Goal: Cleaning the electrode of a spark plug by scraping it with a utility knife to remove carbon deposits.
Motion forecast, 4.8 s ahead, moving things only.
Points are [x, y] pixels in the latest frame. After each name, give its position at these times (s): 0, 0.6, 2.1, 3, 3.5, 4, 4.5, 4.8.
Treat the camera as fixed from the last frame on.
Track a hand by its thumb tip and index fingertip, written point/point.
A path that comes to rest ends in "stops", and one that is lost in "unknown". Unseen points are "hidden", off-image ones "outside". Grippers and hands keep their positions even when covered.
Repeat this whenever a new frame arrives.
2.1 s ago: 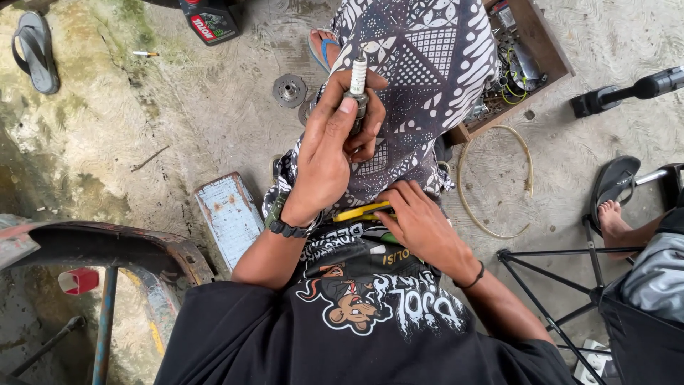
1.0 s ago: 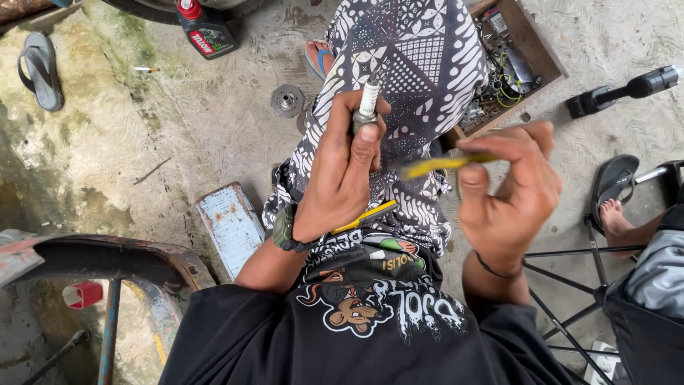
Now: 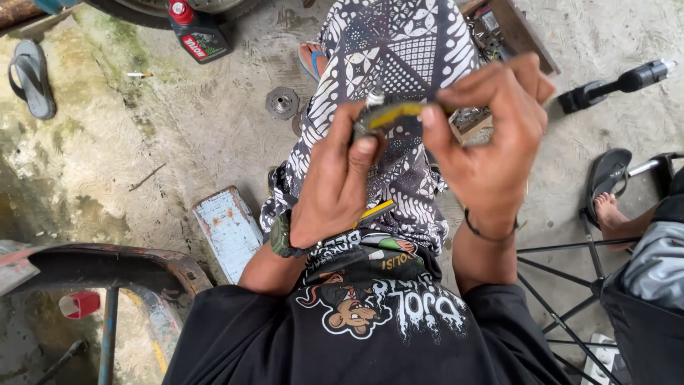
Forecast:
spark plug with white insulator: [371, 111] [384, 112] [362, 109] [325, 85] [338, 87] [344, 83] [337, 52] [334, 31]
yellow utility knife: [376, 211] [376, 211] [376, 211] [376, 211] [335, 227] [358, 219] [439, 142] [444, 49]
yellow-handled wire brush: [415, 108] [406, 110] [397, 92] [380, 173] [374, 202] stops
left hand: [366, 142]/[384, 122] [379, 142]/[392, 114] [342, 119]/[378, 110] [321, 98]/[353, 87] [335, 103]/[365, 77] [336, 93]/[344, 85] [337, 68]/[343, 50] [338, 42]/[336, 33]
right hand: [427, 108]/[445, 104] [417, 104]/[445, 93] [409, 60]/[411, 66] [346, 217]/[357, 204] [360, 229]/[357, 215] [376, 231]/[375, 211] [445, 182]/[472, 142] [464, 100]/[480, 73]

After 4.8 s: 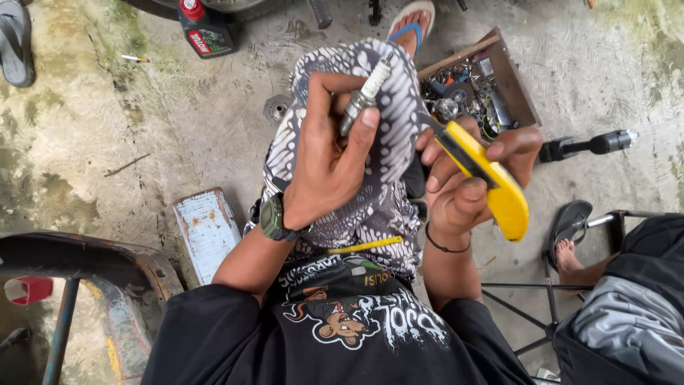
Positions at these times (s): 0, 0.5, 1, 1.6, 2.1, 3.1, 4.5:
spark plug with white insulator: [364, 96] [389, 71] [406, 33] [403, 66] [421, 39] [394, 59] [397, 62]
yellow utility knife: [481, 176] [535, 52] outside outside outside outside outside
left hand: [369, 111]/[364, 94] [393, 88]/[387, 67] [407, 47]/[405, 30] [407, 73]/[408, 45] [429, 51]/[422, 29] [396, 72]/[387, 52] [402, 72]/[391, 61]
right hand: [477, 186]/[490, 156] [522, 146]/[485, 111] [511, 100]/[539, 65] [432, 80]/[452, 75] [453, 55]/[477, 54] [422, 59]/[447, 65] [424, 66]/[442, 70]

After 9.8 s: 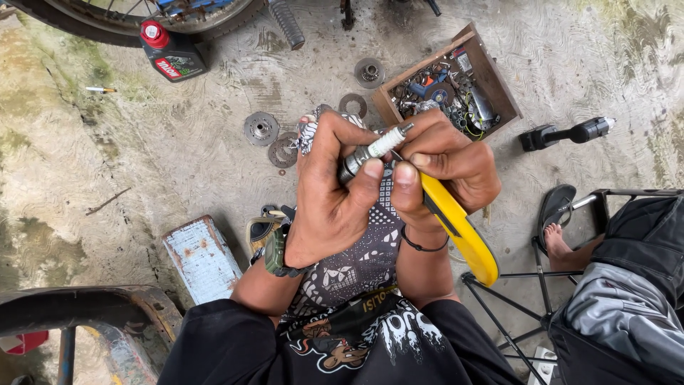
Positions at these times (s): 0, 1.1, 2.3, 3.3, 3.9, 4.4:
left hand: [375, 159]/[373, 147] [377, 152]/[379, 152] [384, 164]/[392, 164] [381, 164]/[390, 171] [376, 163]/[391, 169] [375, 162]/[384, 172]
right hand: [405, 164]/[428, 168] [415, 155]/[435, 157] [415, 159]/[434, 161] [408, 161]/[429, 163] [406, 160]/[426, 162] [406, 154]/[430, 165]

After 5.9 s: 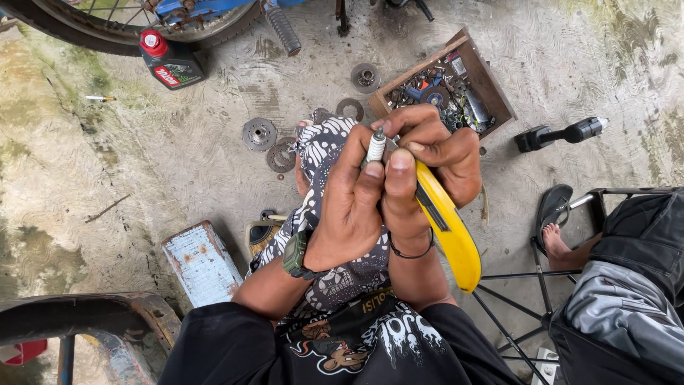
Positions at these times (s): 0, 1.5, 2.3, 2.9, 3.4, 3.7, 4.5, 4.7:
spark plug with white insulator: [375, 150] [382, 143] [381, 147] [360, 149] [364, 170] [356, 205] [409, 301] [416, 313]
yellow utility knife: [446, 222] [459, 229] [433, 220] [454, 264] outside [327, 379] outside outside
left hand: [370, 164]/[381, 171] [378, 153]/[398, 163] [371, 152]/[404, 151] [359, 160]/[388, 149] [365, 194]/[369, 170] [352, 230]/[355, 212] [416, 345]/[418, 287] [419, 353]/[418, 302]
right hand: [401, 150]/[419, 157] [430, 148]/[440, 155] [412, 140]/[418, 145] [437, 156]/[443, 162] [353, 293]/[352, 293] [343, 329]/[361, 308] [355, 295]/[353, 281] [349, 292]/[344, 284]

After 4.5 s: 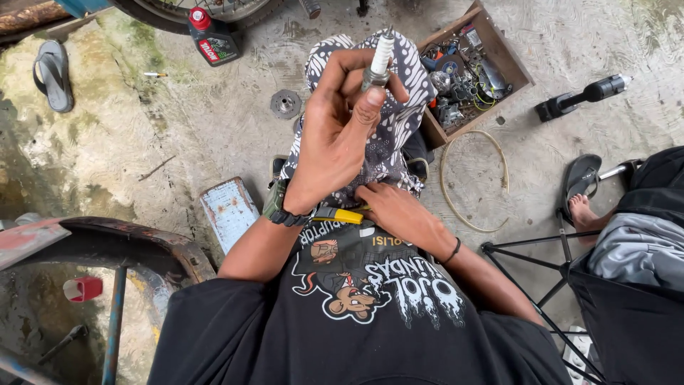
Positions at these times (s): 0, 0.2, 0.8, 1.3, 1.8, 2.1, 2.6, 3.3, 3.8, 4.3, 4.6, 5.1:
spark plug with white insulator: [378, 66] [384, 76] [381, 85] [387, 116] [388, 103] [394, 124] [384, 107] [368, 109] [372, 118] [381, 134] [371, 116] [371, 103]
yellow-handled wire brush: hidden hidden [475, 152] [468, 137] [489, 112] [451, 127] [455, 107] [429, 80] [423, 79] [400, 112] [396, 99] [382, 102]
left hand: [381, 89]/[390, 72] [385, 99]/[389, 85] [384, 108]/[399, 100] [394, 141]/[408, 116] [388, 130]/[398, 115] [387, 136]/[416, 123] [373, 117]/[389, 147] [359, 110]/[372, 142] [362, 124]/[369, 151] [376, 139]/[372, 165] [361, 120]/[368, 148] [354, 108]/[367, 147]
right hand: [366, 216]/[365, 201] [360, 211]/[357, 206] [478, 150]/[469, 138] [447, 120]/[461, 119] [451, 90]/[476, 99] [410, 117]/[440, 104] [428, 103]/[453, 86] [419, 82]/[422, 72] [414, 88]/[418, 71] [414, 114]/[404, 95] [398, 106]/[396, 88] [376, 121]/[390, 100]

